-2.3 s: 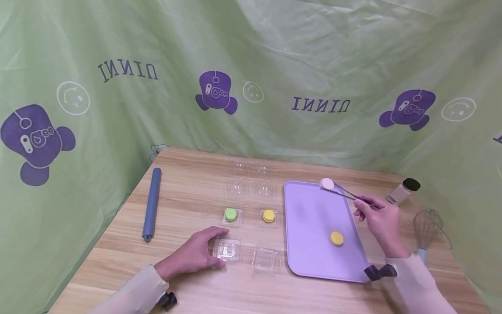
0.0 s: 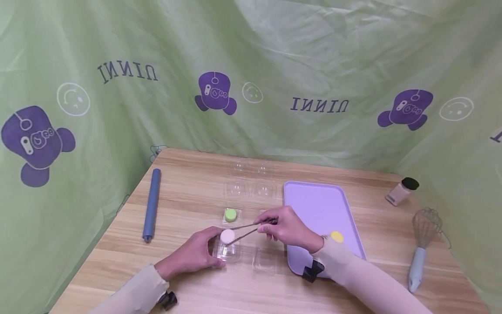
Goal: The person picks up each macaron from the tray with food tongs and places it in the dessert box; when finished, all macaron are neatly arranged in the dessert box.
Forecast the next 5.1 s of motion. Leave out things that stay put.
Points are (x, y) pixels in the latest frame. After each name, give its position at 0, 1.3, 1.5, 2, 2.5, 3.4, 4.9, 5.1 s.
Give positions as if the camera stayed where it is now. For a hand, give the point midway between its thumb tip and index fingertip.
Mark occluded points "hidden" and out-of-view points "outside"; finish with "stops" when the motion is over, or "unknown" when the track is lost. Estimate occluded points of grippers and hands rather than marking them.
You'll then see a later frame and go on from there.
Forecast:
metal tongs: (249, 229) (245, 243) (245, 242) (245, 241) (248, 238) (283, 196) (336, 190) (342, 191)
pink macaron: (227, 236) (228, 252) (227, 252) (228, 250) (228, 250) (228, 250) hidden hidden
left hand: (226, 251) (227, 251) (227, 251) (227, 251) (226, 250) (226, 248) (261, 253) (262, 254)
right hand: (256, 229) (250, 243) (251, 243) (252, 241) (255, 238) (289, 198) (344, 194) (350, 196)

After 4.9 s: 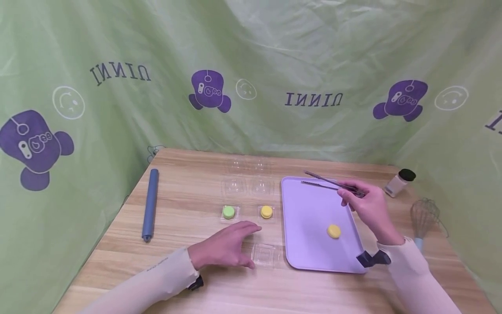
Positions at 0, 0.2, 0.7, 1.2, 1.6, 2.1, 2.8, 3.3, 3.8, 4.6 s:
metal tongs: (331, 184) (337, 185) (345, 189) (348, 193) (351, 202) (353, 224) (357, 231) (357, 233) (356, 233) (360, 222)
yellow macaron: (334, 231) (334, 231) (334, 231) (334, 231) (334, 231) (334, 231) (334, 231) (333, 231) (332, 230) (336, 215)
right hand: (339, 188) (345, 189) (353, 195) (356, 197) (361, 206) (362, 227) (366, 236) (366, 240) (364, 240) (369, 226)

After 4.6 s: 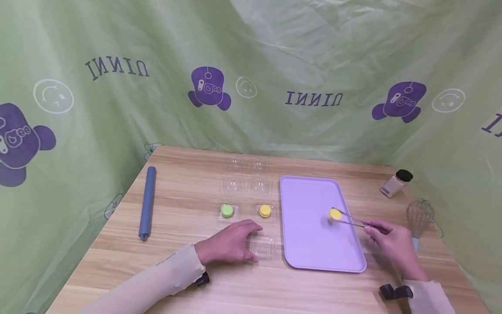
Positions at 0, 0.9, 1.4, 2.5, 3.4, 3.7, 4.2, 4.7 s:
metal tongs: (358, 222) (353, 184) (324, 184) (286, 231) (282, 235) stops
yellow macaron: (335, 215) (330, 174) (297, 178) (264, 236) (261, 240) stops
right hand: (367, 226) (364, 192) (332, 190) (294, 232) (287, 236) (288, 237) (291, 237) (293, 237)

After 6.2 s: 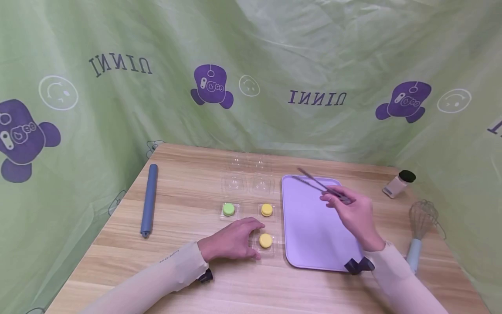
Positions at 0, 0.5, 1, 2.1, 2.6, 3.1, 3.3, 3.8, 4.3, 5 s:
metal tongs: (321, 187) (354, 174) (368, 179) (366, 194) (363, 196) (361, 199) (362, 199) (361, 199) (356, 203) (358, 204)
left hand: (262, 244) (262, 243) (263, 243) (240, 214) (223, 188) (220, 170) (219, 167) (217, 169) (216, 169) (212, 161)
right hand: (327, 193) (359, 180) (375, 186) (376, 200) (373, 201) (372, 205) (372, 205) (371, 204) (374, 204) (372, 169)

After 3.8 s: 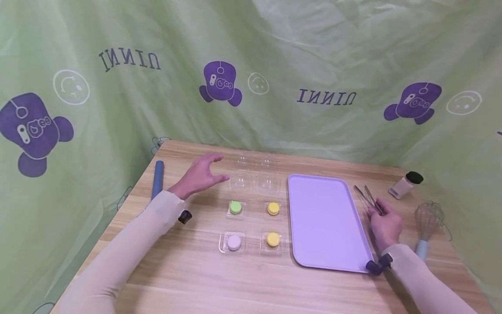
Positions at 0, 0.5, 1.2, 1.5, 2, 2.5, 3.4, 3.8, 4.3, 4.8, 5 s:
left hand: (225, 167) (224, 167) (220, 158) (218, 154) (224, 149) (230, 148) (238, 154) (240, 156) (240, 157) (239, 155) (240, 152)
right hand: (378, 205) (381, 205) (381, 169) (369, 153) (321, 134) (282, 132) (251, 148) stops

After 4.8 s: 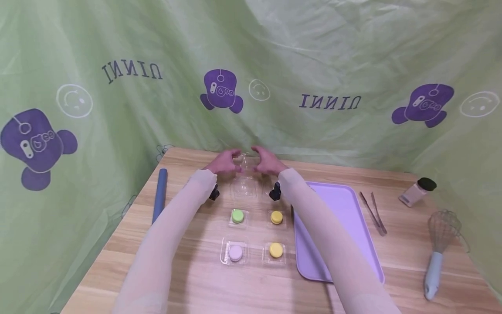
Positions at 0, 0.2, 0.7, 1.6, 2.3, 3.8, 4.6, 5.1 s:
clear plastic dome lid: (247, 164) (247, 162) (249, 157) (248, 174) (253, 163) (239, 209) (239, 215) (238, 217)
left hand: (242, 161) (242, 158) (239, 147) (247, 170) (245, 159) (238, 210) (236, 215) (236, 217)
right hand: (252, 158) (251, 157) (252, 153) (255, 173) (265, 155) (242, 211) (241, 219) (241, 224)

